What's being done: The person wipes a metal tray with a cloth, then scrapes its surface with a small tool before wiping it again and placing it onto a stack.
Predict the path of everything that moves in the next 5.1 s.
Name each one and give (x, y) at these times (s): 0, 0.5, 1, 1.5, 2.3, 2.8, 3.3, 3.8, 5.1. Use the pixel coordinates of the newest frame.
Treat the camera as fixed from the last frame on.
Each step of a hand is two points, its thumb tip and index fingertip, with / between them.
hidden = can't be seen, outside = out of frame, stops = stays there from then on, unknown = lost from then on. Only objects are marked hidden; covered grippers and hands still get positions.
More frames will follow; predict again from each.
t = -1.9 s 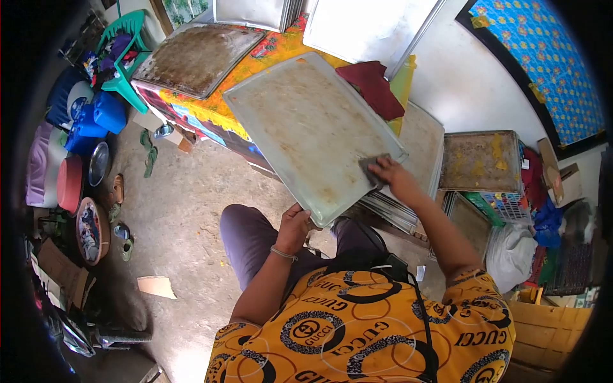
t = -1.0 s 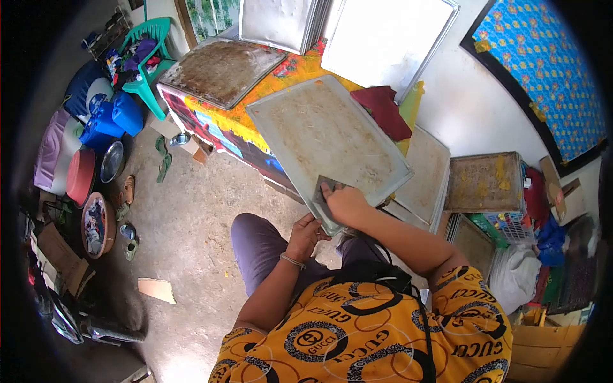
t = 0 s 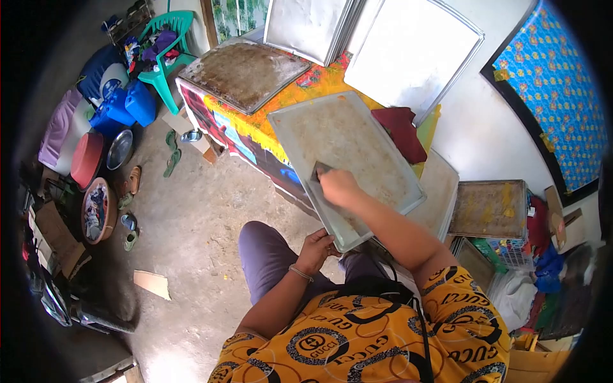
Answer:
stained silver metal tray: (345, 165) (344, 165) (341, 170) (342, 175) (338, 169) (332, 166) (332, 165) (332, 165) (337, 166)
small dark flat scraper: (322, 173) (337, 147) (369, 159) (380, 236) (378, 224) (370, 194) (362, 152) (361, 146) (397, 146)
left hand: (333, 236)/(339, 230) (332, 237)/(338, 231) (308, 230)/(315, 222) (335, 234)/(346, 237) (349, 227)/(353, 232) (349, 228)/(353, 234) (348, 229)/(352, 234) (348, 229)/(352, 236) (344, 254)/(338, 260)
right hand: (337, 172)/(338, 172) (331, 165)/(332, 166) (379, 168)/(368, 157) (391, 249)/(378, 234) (389, 235)/(375, 220) (379, 204)/(367, 186) (372, 162)/(357, 149) (372, 159)/(359, 148) (397, 150)/(394, 142)

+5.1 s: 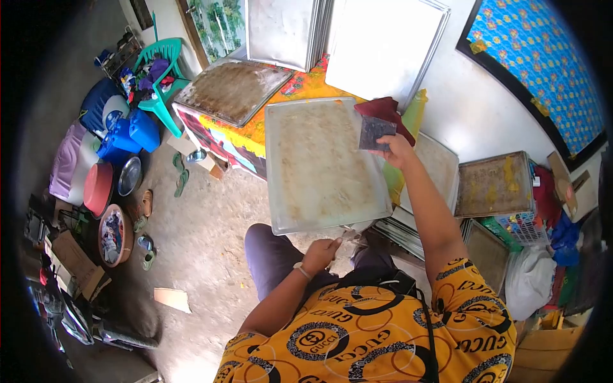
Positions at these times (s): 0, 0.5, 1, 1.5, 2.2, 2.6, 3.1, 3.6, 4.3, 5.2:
stained silver metal tray: (323, 162) (324, 167) (321, 162) (321, 161) (318, 162) (313, 176) (311, 172) (311, 171) (309, 171) (306, 175)
small dark flat scraper: (376, 134) (347, 176) (342, 164) (342, 161) (348, 131) (341, 188) (338, 133) (337, 131) (315, 140) (333, 162)
left hand: (339, 244)/(335, 251) (338, 245)/(343, 223) (347, 214)/(356, 196) (348, 213)/(355, 197) (337, 220)/(348, 201) (346, 234)/(359, 215) (350, 233)/(359, 214) (351, 232)/(359, 214) (351, 233)/(359, 214) (315, 241)/(337, 226)
right hand: (377, 137)/(374, 130) (358, 182)/(343, 171) (355, 167)/(345, 157) (350, 158)/(342, 153) (358, 138)/(352, 135) (350, 197)/(342, 180) (339, 135)/(338, 134) (344, 134)/(336, 128) (320, 143)/(314, 140) (350, 167)/(330, 157)

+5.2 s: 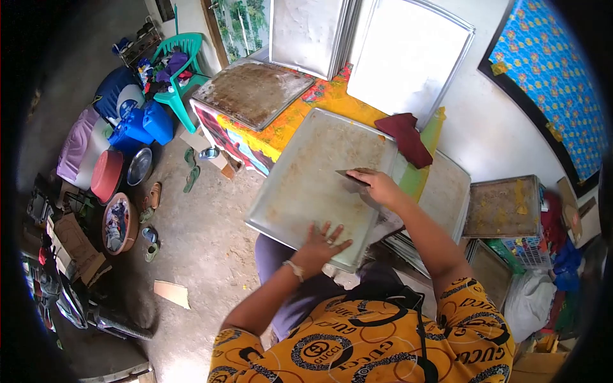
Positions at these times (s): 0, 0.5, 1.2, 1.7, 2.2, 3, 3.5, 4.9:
stained silver metal tray: (324, 187) (309, 187) (308, 181) (303, 182) stops
small dark flat scraper: (352, 176) (382, 201) (368, 217) (368, 213) (364, 174) (355, 179) (354, 180) (359, 184)
left hand: (328, 253)/(351, 240) (232, 230)/(235, 225) (304, 216)/(309, 210) (316, 218)/(317, 209) (317, 219)/(316, 209) (316, 221)/(316, 212) (314, 221)/(312, 211) (310, 222)/(310, 213)
right hand: (368, 183)/(349, 171) (395, 215)/(381, 196) (380, 224)/(368, 212) (380, 220)/(368, 207) (375, 186)/(361, 173) (367, 184)/(355, 171) (367, 186)/(355, 173) (375, 192)/(358, 177)

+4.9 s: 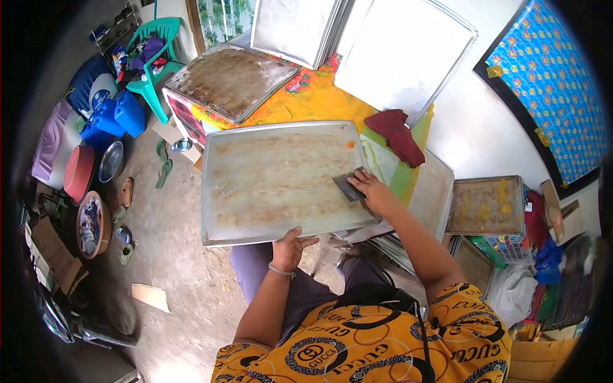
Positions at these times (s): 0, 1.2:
small dark flat scraper: (350, 185) (378, 157)
right hand: (366, 194)/(348, 177) (383, 169)/(381, 162)

